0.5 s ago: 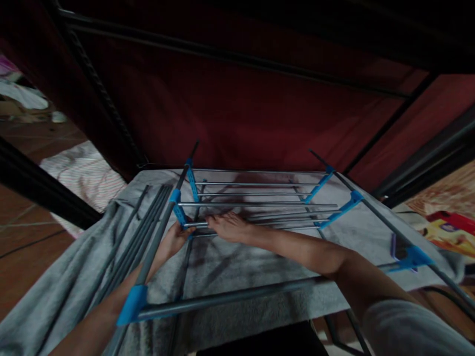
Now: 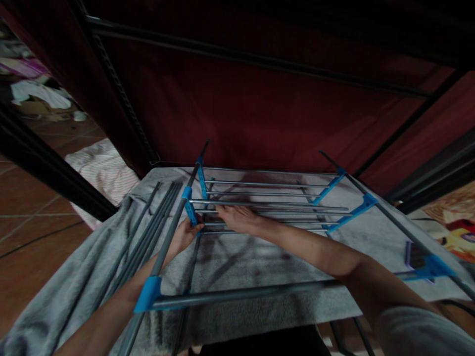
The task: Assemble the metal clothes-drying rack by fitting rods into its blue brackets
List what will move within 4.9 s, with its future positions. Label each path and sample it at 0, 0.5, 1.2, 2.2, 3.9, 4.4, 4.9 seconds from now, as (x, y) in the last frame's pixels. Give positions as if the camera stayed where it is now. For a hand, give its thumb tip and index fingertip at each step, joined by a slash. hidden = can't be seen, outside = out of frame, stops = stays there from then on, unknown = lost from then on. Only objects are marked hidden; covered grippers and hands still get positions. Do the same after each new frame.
metal drying rack with blue brackets: (267, 229) (268, 230) (268, 230) (269, 231) (277, 230) (281, 226) (285, 223)
silver metal rod: (270, 205) (270, 205) (270, 205) (270, 205) (275, 204) (286, 200) (274, 202)
left hand: (206, 225)/(200, 222) (197, 224)/(201, 213) (194, 195)/(201, 214) (193, 195)/(200, 212) (195, 182)/(201, 191) unknown
right hand: (219, 218)/(218, 216) (218, 220)/(218, 217) (217, 218)/(219, 216) (216, 219)/(219, 218) (217, 207)/(218, 202) (282, 194)/(274, 190) (369, 200)/(369, 205)

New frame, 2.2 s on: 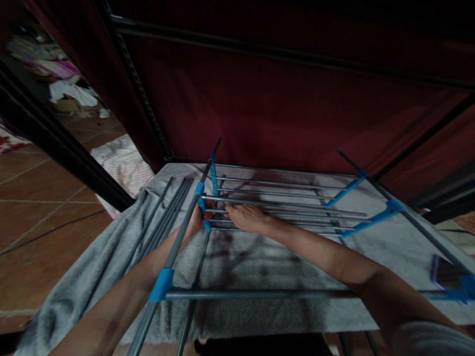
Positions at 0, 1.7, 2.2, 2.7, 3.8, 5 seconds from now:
metal drying rack with blue brackets: (279, 232) (287, 231) (292, 228) (296, 225) (308, 227) (286, 228)
silver metal rod: (284, 207) (287, 205) (299, 201) (285, 202) (298, 200) (285, 201)
left hand: (204, 191)/(210, 208) (207, 178)/(212, 188) unknown
right hand: (226, 216)/(229, 216) (228, 204)/(229, 199) (296, 195)/(287, 190) (394, 206)/(393, 212) (389, 197)/(381, 206) (381, 209)/(382, 194)

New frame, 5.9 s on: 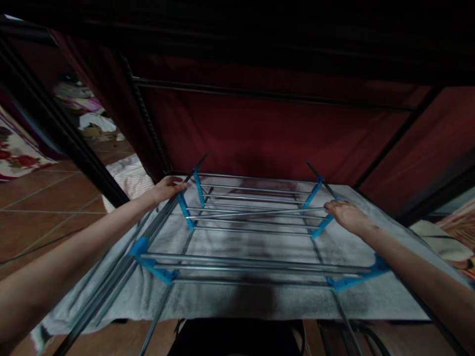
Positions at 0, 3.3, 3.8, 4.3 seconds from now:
right hand: (327, 211)/(327, 213) (276, 207)/(277, 208) (276, 205)/(278, 206) (236, 205)/(235, 203)

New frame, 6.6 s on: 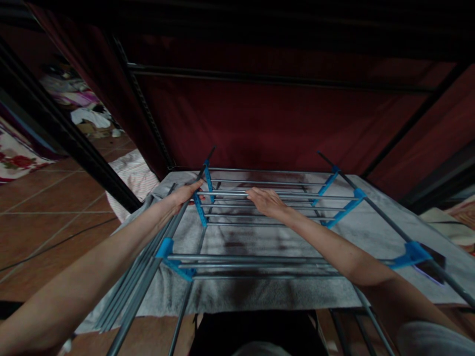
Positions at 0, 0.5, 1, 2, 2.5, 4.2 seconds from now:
left hand: (206, 180)/(202, 190) (209, 181)/(204, 190) (205, 180)/(202, 186) (203, 178)/(203, 190) (204, 210)/(205, 206) unknown
right hand: (249, 198)/(247, 197) (248, 199)/(245, 193) (250, 196)/(250, 198) (243, 224)/(237, 222) (224, 221)/(221, 218) (212, 220)/(207, 217)

